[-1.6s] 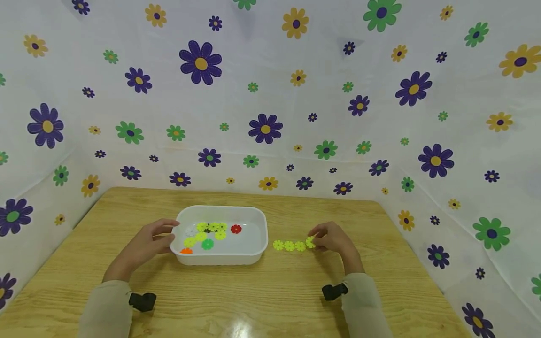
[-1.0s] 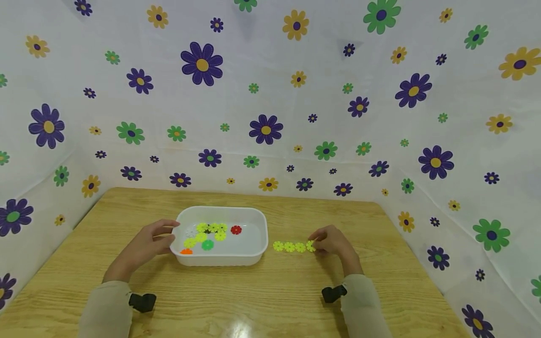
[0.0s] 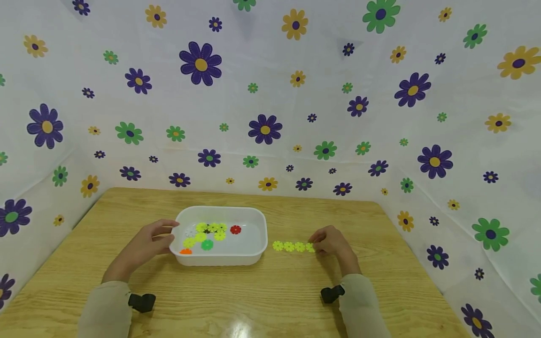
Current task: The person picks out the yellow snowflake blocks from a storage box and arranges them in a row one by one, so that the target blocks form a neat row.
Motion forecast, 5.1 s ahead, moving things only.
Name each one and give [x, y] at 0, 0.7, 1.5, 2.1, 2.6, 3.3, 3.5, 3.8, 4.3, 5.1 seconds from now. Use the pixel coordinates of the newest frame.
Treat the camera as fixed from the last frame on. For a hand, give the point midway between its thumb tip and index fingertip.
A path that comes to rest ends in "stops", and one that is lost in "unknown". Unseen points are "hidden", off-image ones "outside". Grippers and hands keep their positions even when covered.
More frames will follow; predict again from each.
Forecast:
right hand: [312, 242] [313, 237] [286, 225] [257, 224] [234, 229] [222, 232] [222, 233] [222, 233] [223, 235] [227, 231]

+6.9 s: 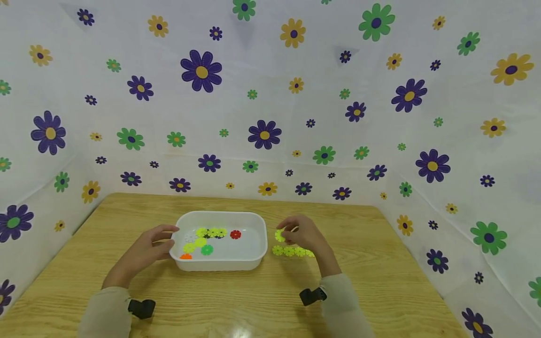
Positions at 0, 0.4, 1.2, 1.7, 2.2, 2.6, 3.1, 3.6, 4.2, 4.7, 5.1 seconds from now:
yellow snowflake block: [280, 235] [294, 238] [312, 242] [319, 244] [321, 246] [323, 250] [323, 251] stops
right hand: [281, 230] [296, 232] [314, 236] [320, 238] [323, 241] [324, 243] stops

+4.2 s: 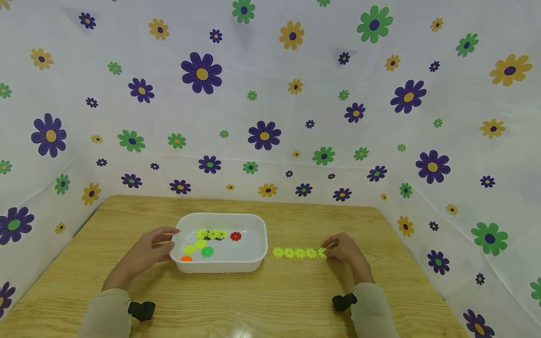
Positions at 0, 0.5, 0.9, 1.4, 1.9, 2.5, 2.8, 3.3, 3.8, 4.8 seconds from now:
right hand: [324, 248] [324, 249] [325, 248] [324, 246] [316, 238] [286, 230] [275, 228] [251, 230] [230, 235] [195, 245]

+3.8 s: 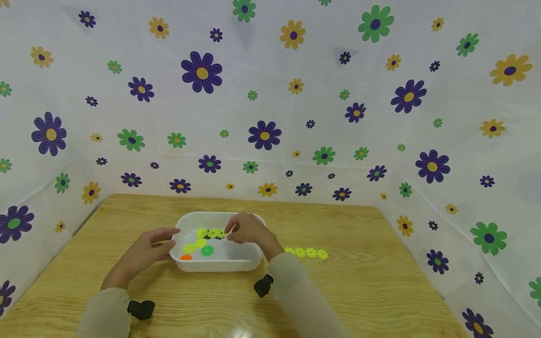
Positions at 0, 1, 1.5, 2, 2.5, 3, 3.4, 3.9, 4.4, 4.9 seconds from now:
yellow snowflake block: [189, 249] [189, 249] [188, 249] [187, 252] [187, 253] [198, 247] [210, 239] [237, 236] [266, 236] [292, 235]
right hand: [230, 235] [195, 244] [192, 245] [192, 249] [193, 248] [202, 240] [216, 233] [240, 230] [269, 229] [295, 229]

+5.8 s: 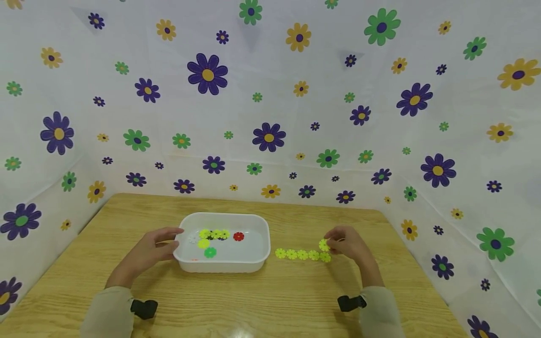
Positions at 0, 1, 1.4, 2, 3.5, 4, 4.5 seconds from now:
yellow snowflake block: [325, 245] [334, 250] [336, 253] [337, 255] hidden [338, 258] [338, 258]
right hand: [325, 238] [336, 245] [337, 247] [339, 250] [301, 232] [268, 225] [241, 229]

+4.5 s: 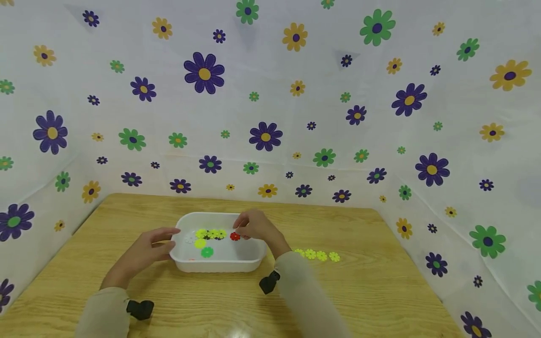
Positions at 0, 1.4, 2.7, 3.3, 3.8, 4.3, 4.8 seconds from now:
yellow snowflake block: [200, 243] [200, 245] [219, 234] [240, 236] [263, 237] [288, 239] [308, 242]
right hand: [238, 228] [203, 242] [219, 229] [240, 231] [263, 231] [288, 232] [308, 235]

